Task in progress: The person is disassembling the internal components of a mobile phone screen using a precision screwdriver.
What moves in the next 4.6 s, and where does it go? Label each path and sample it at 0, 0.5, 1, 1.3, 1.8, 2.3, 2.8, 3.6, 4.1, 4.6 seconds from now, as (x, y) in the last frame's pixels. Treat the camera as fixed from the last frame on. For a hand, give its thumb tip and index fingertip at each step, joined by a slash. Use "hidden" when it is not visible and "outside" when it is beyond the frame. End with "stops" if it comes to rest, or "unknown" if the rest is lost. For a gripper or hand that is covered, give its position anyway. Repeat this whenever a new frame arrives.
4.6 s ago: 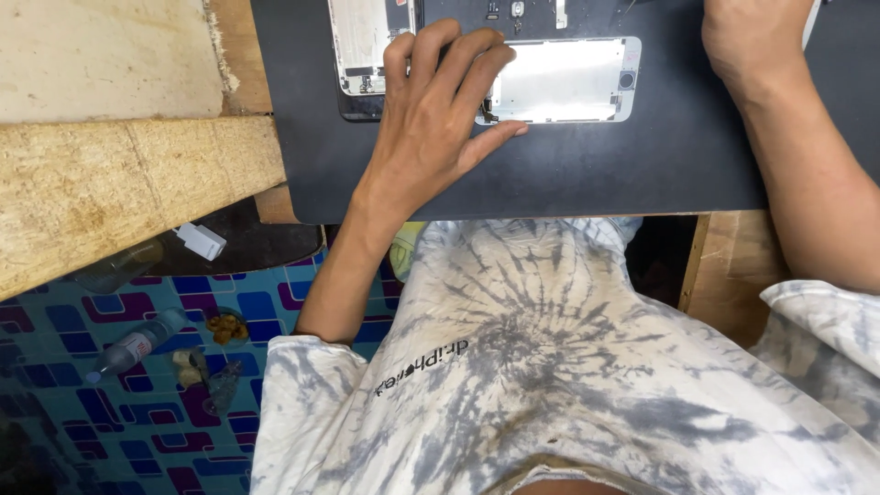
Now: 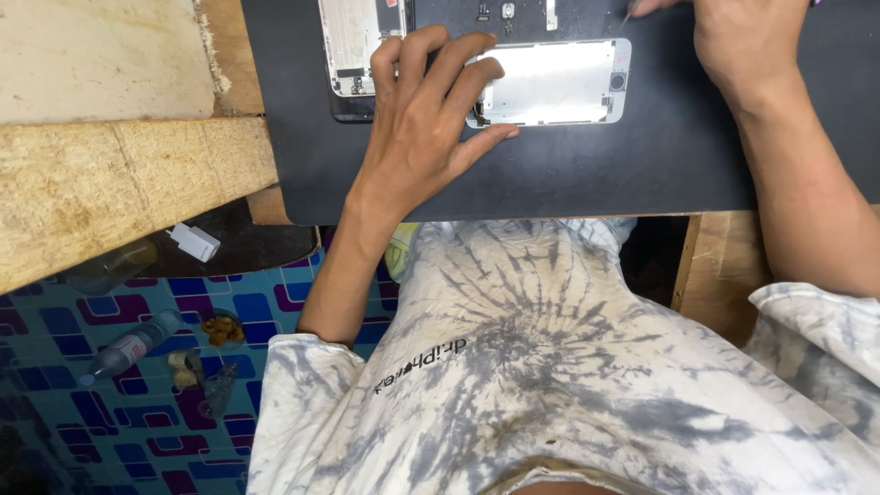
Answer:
white phone screen assembly with metal backplate: (550, 83) (550, 83) (550, 83) (550, 83) (550, 83) (547, 86) (531, 101) (491, 104) (491, 101) (495, 96)
silver precision screwdriver with red cap: hidden hidden hidden (678, 30) (704, 2) (635, 60) (598, 96) (557, 135) (643, 9) outside
left hand: (522, 120)/(490, 72) (524, 117)/(493, 69) (522, 119)/(488, 65) (521, 119)/(489, 64) (519, 119)/(488, 67) (512, 118)/(479, 64) (490, 118)/(457, 71) (451, 100)/(419, 68) (450, 104)/(427, 73) (455, 98)/(435, 70)

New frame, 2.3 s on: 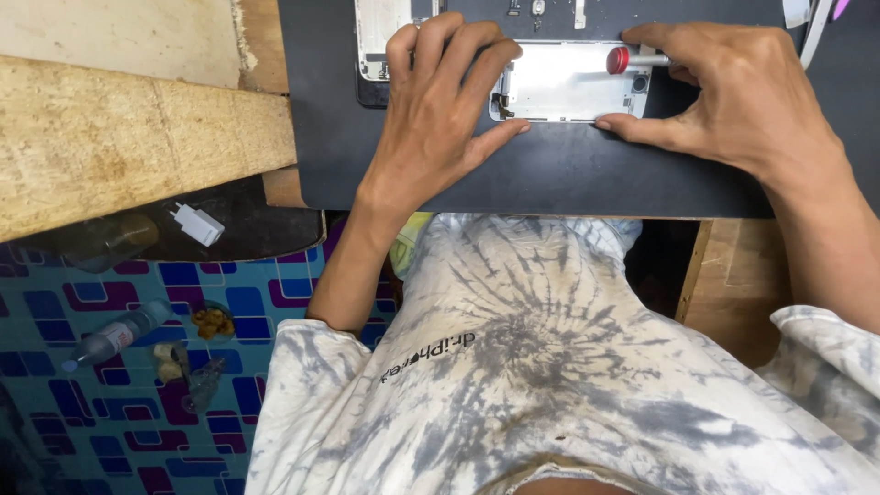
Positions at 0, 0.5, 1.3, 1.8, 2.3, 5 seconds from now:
white phone screen assembly with metal backplate: (571, 81) (554, 95) (515, 95) (517, 90) (522, 85) (514, 103)
silver precision screwdriver with red cap: (657, 60) (619, 94) (577, 130) (672, 8) outside outside
left hand: (533, 111)/(509, 52) (512, 110)/(487, 57) (477, 88)/(449, 52) (476, 91)/(457, 58) (483, 85)/(465, 56) (491, 116)/(467, 101)
right hand: (609, 126)/(634, 32) (564, 150)/(625, 77) (543, 148)/(577, 111) (670, 32)/(652, 42) outside outside

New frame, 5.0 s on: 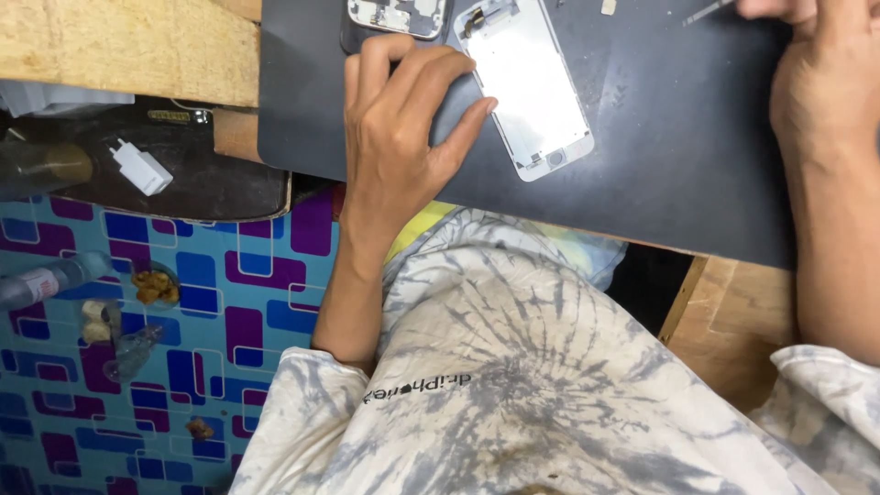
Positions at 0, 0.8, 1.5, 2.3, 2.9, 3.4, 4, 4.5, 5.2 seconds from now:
silver precision screwdriver with red cap: (726, 4) (738, 65) (682, 89) (675, 94) (676, 94) (682, 92) stops
left hand: (495, 93)/(470, 70) (502, 99)/(468, 69) (499, 108)/(470, 81) (498, 106)/(469, 88) stops
right hand: outside (726, 79)/(777, 60) (669, 86)/(677, 82) (667, 88)/(673, 85) (662, 87)/(670, 84) (652, 101)/(687, 86) (645, 102)/(664, 72) (645, 102)/(671, 85) (642, 104)/(681, 81)

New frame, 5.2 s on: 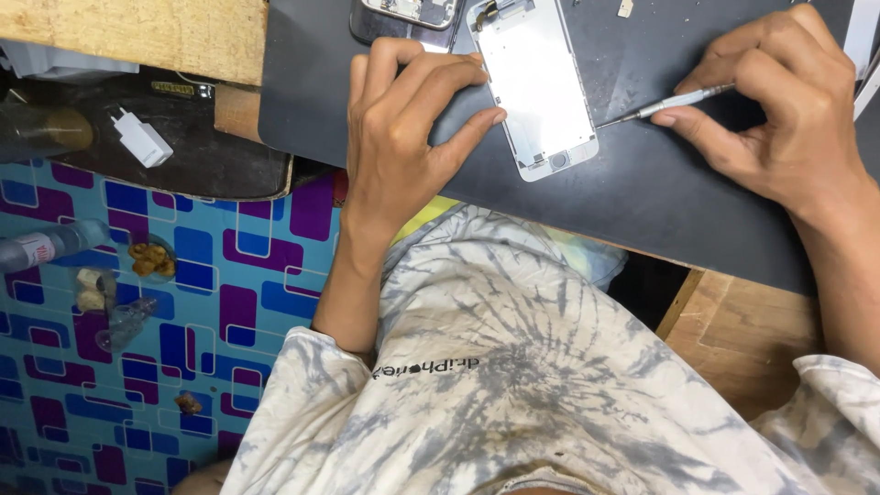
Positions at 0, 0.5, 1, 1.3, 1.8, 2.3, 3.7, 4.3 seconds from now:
silver precision screwdriver with red cap: (698, 96) (696, 98) (699, 99) (696, 101) (694, 101) (803, 15) (771, 35) (774, 31)
right hand: (653, 110)/(694, 90) (655, 106)/(691, 92) (654, 109)/(703, 91) (656, 105)/(704, 96) (653, 114)/(686, 92) (789, 4)/(810, 9) (761, 21)/(773, 24) (761, 24)/(781, 25)

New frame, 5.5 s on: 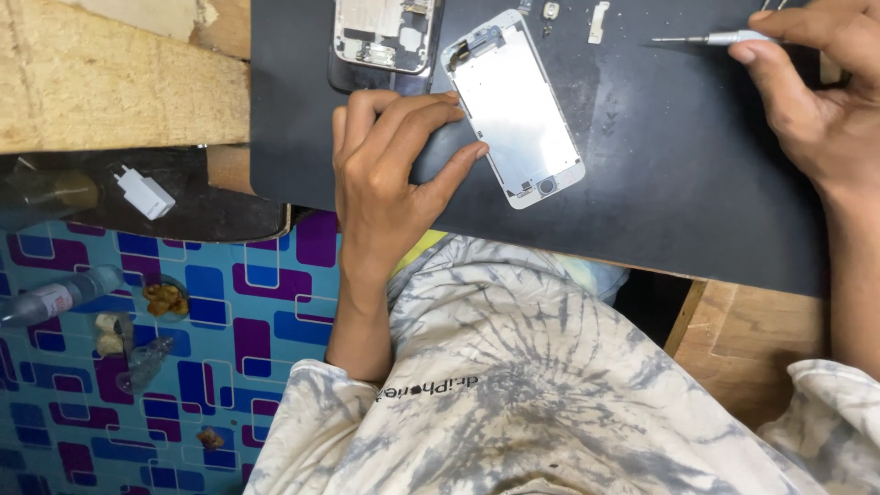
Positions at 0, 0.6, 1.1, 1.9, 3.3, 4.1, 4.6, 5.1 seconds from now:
silver precision screwdriver with red cap: (749, 37) (665, 72) (660, 87) (657, 87) (665, 76) (661, 76) (664, 74) (760, 14)
right hand: (740, 29)/(761, 31) (660, 63)/(670, 64) (655, 80)/(661, 77) (650, 79)/(655, 73) (639, 73)/(666, 65) (634, 79)/(649, 61) (635, 71)/(662, 65) (754, 8)/(791, 6)

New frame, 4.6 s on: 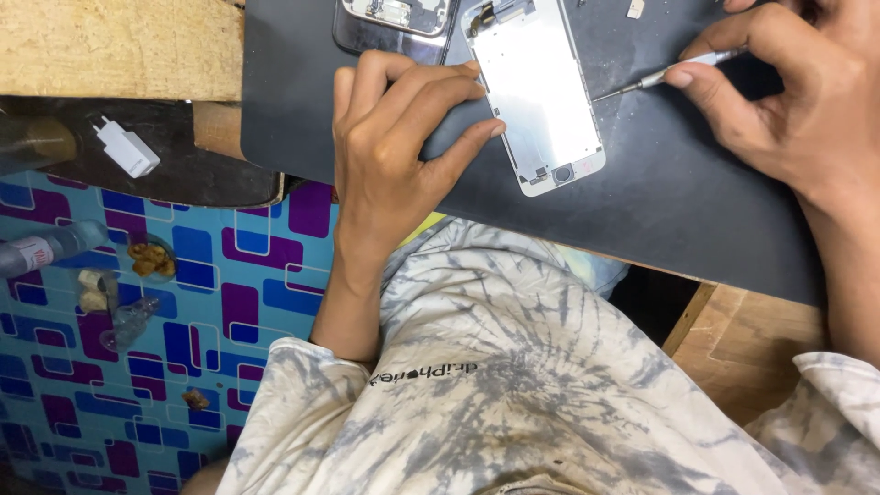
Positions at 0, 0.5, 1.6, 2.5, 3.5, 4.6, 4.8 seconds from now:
silver precision screwdriver with red cap: (700, 63) (808, 4) (824, 4) outside (817, 1) (700, 42) (693, 34)
right hand: (670, 57)/(698, 52) outside outside outside outside (683, 35)/(705, 37) (678, 29)/(696, 30)

